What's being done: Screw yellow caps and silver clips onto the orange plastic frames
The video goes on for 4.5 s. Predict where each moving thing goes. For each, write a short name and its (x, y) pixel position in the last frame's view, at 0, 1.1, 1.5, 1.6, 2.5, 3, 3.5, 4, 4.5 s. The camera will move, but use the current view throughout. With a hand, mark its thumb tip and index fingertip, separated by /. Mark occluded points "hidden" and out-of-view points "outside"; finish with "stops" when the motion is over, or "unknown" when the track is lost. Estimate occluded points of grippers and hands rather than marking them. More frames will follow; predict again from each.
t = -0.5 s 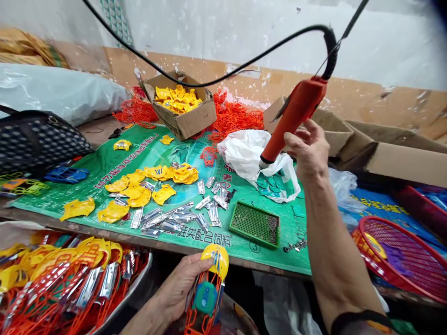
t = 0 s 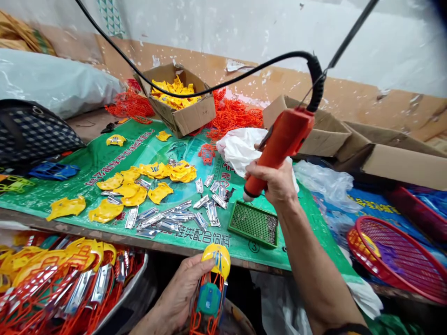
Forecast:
red electric screwdriver: (279, 149) (277, 178) (276, 179) (280, 179) (281, 204) (270, 208) (264, 209) (300, 206) (290, 181)
orange plastic frame with yellow cap: (210, 291) (212, 291) (212, 293) (212, 294) (210, 299) (210, 299) (211, 299) (211, 302) (215, 297)
right hand: (247, 166)/(255, 159) (246, 191)/(250, 189) (243, 192)/(250, 191) (246, 191)/(252, 190) (225, 231)/(234, 221) (219, 235)/(232, 205) (219, 234)/(232, 214) (241, 225)/(251, 215) (255, 191)/(261, 190)

